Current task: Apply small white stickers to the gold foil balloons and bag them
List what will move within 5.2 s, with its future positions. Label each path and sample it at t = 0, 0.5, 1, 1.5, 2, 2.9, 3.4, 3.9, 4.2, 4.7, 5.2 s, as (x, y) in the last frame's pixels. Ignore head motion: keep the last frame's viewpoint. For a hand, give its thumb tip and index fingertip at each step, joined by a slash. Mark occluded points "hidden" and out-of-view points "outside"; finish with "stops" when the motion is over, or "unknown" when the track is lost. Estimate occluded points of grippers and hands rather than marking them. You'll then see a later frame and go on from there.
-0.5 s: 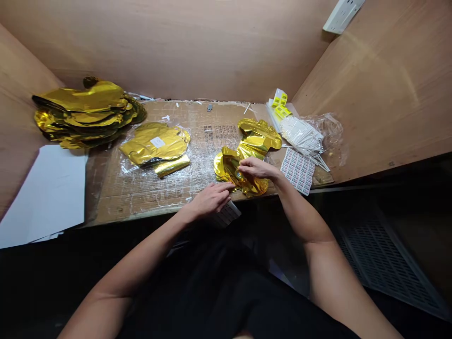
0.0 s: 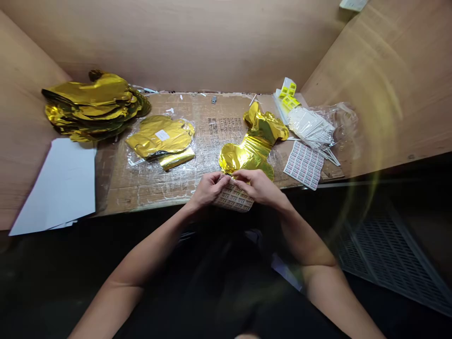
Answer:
white printed sticker sheet: (234, 197) (232, 196) (237, 198) (234, 204) (237, 203) (240, 196) (242, 208) (242, 203) (240, 206) (241, 208) (236, 206)
gold foil balloon: (246, 158) (246, 158) (242, 158) (243, 157) (270, 128) (268, 124) stops
left hand: (230, 177)/(226, 186) (233, 181)/(230, 188) (231, 194)/(236, 194) (232, 198)/(237, 195) (232, 190)/(235, 191) (225, 168)/(218, 183) (237, 180)/(233, 185) (239, 183)/(235, 188) (237, 182)/(234, 188) (237, 186)/(226, 179) (233, 189)/(222, 180)
right hand: (238, 176)/(234, 175) (233, 179)/(231, 182) (246, 170)/(249, 176) (242, 170)/(246, 175) (286, 118)/(284, 124) (251, 182)/(254, 191) (244, 190)/(248, 194) (239, 188)/(244, 194) (238, 187)/(244, 192) (237, 187)/(244, 191) (236, 187)/(242, 188)

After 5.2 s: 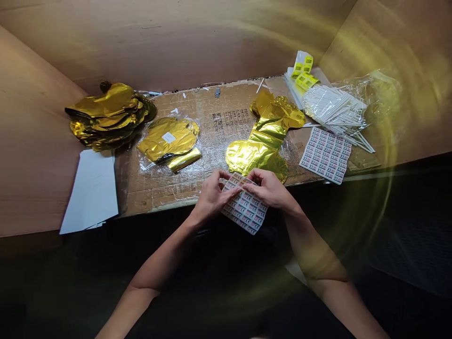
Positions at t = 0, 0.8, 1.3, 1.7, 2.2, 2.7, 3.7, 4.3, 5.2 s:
white printed sticker sheet: (244, 206) (236, 201) (243, 204) (239, 198) (234, 197) (233, 199) (231, 199) (238, 202) (233, 217)
left hand: (241, 189)/(228, 179) (237, 195)/(234, 189) (240, 184)/(239, 184) (233, 180)/(226, 180) (231, 181)/(221, 173) (231, 184)/(220, 175) (225, 183)/(214, 176) (235, 189)/(225, 178) (240, 197)/(253, 180)
right hand: (243, 186)/(250, 186) (242, 186)/(245, 187) (242, 187)/(245, 192) (244, 188)/(252, 191) (245, 185)/(252, 192) (245, 185)/(251, 187) (249, 189)/(249, 180) (245, 183)/(244, 184) (254, 167)/(259, 166)

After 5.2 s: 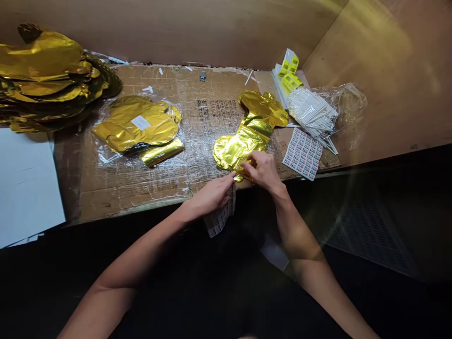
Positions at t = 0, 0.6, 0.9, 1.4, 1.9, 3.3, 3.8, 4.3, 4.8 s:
white printed sticker sheet: (220, 215) (225, 207) (230, 202) (229, 211) (222, 216) (224, 215) (230, 204) (232, 209) (230, 204)
gold foil balloon: (239, 151) (268, 113) (269, 110) (269, 110) (269, 110) hidden hidden hidden hidden
gold foil balloon: hidden (254, 157) (254, 157) (254, 157) (241, 155) (239, 146) (267, 109) stops
left hand: (227, 194)/(241, 177) (230, 193)/(234, 177) (229, 187)/(221, 172) (230, 189)/(224, 174) (229, 199)/(240, 191) (229, 198)/(238, 191) (227, 188)/(219, 173) (226, 185)/(220, 176) (228, 188)/(224, 178)
right hand: (241, 163)/(246, 162) (285, 118)/(284, 123) (243, 162)/(238, 161) (229, 181)/(224, 182) (245, 165)/(246, 155) (238, 160)/(242, 166) unknown

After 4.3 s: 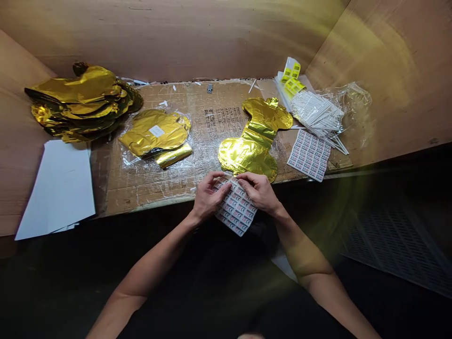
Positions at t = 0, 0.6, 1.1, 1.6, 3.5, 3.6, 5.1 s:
white printed sticker sheet: (236, 207) (234, 203) (230, 209) (227, 211) (228, 207) (232, 198) (232, 203)
gold foil balloon: (246, 156) (246, 156) (241, 149) (262, 128) (270, 118) hidden hidden
gold foil balloon: hidden hidden hidden (245, 161) (250, 157) (271, 117) (268, 126)
left hand: (230, 185)/(225, 176) (232, 188)/(229, 178) (233, 194)/(243, 190) (234, 196)/(243, 179) (237, 195)/(241, 191) (234, 189)/(233, 181) (241, 189)/(246, 186)
right hand: (239, 181)/(234, 182) (246, 169)/(246, 173) (243, 168)/(247, 169) (269, 120)/(274, 134) (257, 142)/(261, 150) (286, 110)/(283, 116) (247, 162)/(252, 161)

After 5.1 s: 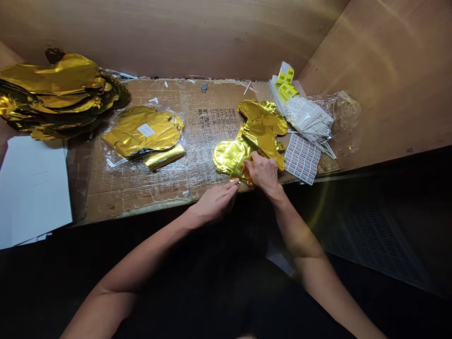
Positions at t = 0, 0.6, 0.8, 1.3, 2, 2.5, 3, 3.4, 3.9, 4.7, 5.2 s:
white printed sticker sheet: (226, 207) (223, 210) (227, 194) (225, 198) (222, 195) (222, 197) (228, 210) (226, 211) (220, 190) (225, 203) (226, 209)
gold foil balloon: (234, 157) (264, 124) (264, 121) (270, 119) (270, 119) (270, 119) (270, 119) (270, 119) hidden hidden hidden
gold foil balloon: hidden (243, 160) (243, 160) (243, 160) (243, 160) (243, 160) (237, 156) (236, 153) (267, 123) (270, 127) (270, 127)
left hand: (236, 193)/(240, 189) (231, 198)/(236, 188) (222, 181)/(218, 175) (216, 180)/(207, 181) (221, 189)/(209, 173) (220, 189)/(208, 173) (227, 200)/(238, 185) (224, 199)/(238, 192) (218, 185)/(209, 168) (223, 196)/(223, 177) (230, 196)/(243, 191)
right hand: (241, 165)/(247, 163) (282, 120)/(282, 124) (267, 128)/(270, 119) (239, 182)/(242, 185) (238, 183)/(236, 180) (239, 188)/(234, 188) (238, 169)/(241, 173) (239, 170)/(243, 174) (273, 134)/(272, 131) (246, 165)/(246, 168) (240, 169)/(243, 169)

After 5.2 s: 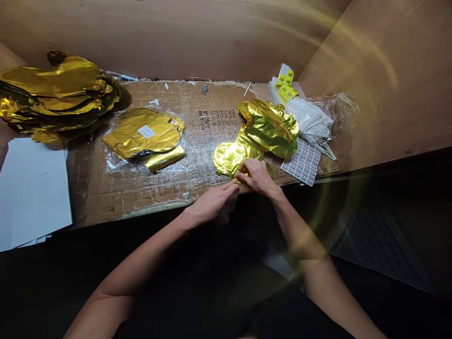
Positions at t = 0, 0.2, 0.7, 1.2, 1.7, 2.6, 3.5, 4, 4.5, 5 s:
white printed sticker sheet: (226, 210) (226, 210) (229, 206) (223, 197) (224, 197) (225, 211) (229, 200) (226, 202) (228, 203) (230, 209)
gold foil balloon: (236, 157) (237, 158) (270, 130) (268, 128) (268, 128) (268, 128) hidden hidden hidden hidden
gold foil balloon: hidden hidden (242, 163) (242, 163) (242, 163) (240, 161) (266, 125) stops
left hand: (230, 198)/(243, 192) (227, 198)/(243, 192) (228, 199)/(233, 183) (221, 192)/(211, 172) (221, 193)/(213, 174) (228, 201)/(240, 192) (227, 194)/(220, 174) (228, 195)/(224, 177) (229, 196)/(225, 177) (228, 204)/(236, 188)
right hand: (239, 170)/(243, 170) (240, 169)/(244, 172) (278, 129)/(279, 133) (235, 185)/(227, 180) (239, 183)/(237, 184) (251, 151)/(255, 160) (230, 182)/(227, 175) (229, 184)/(226, 184) (231, 184)/(226, 176) (241, 170)/(241, 174)

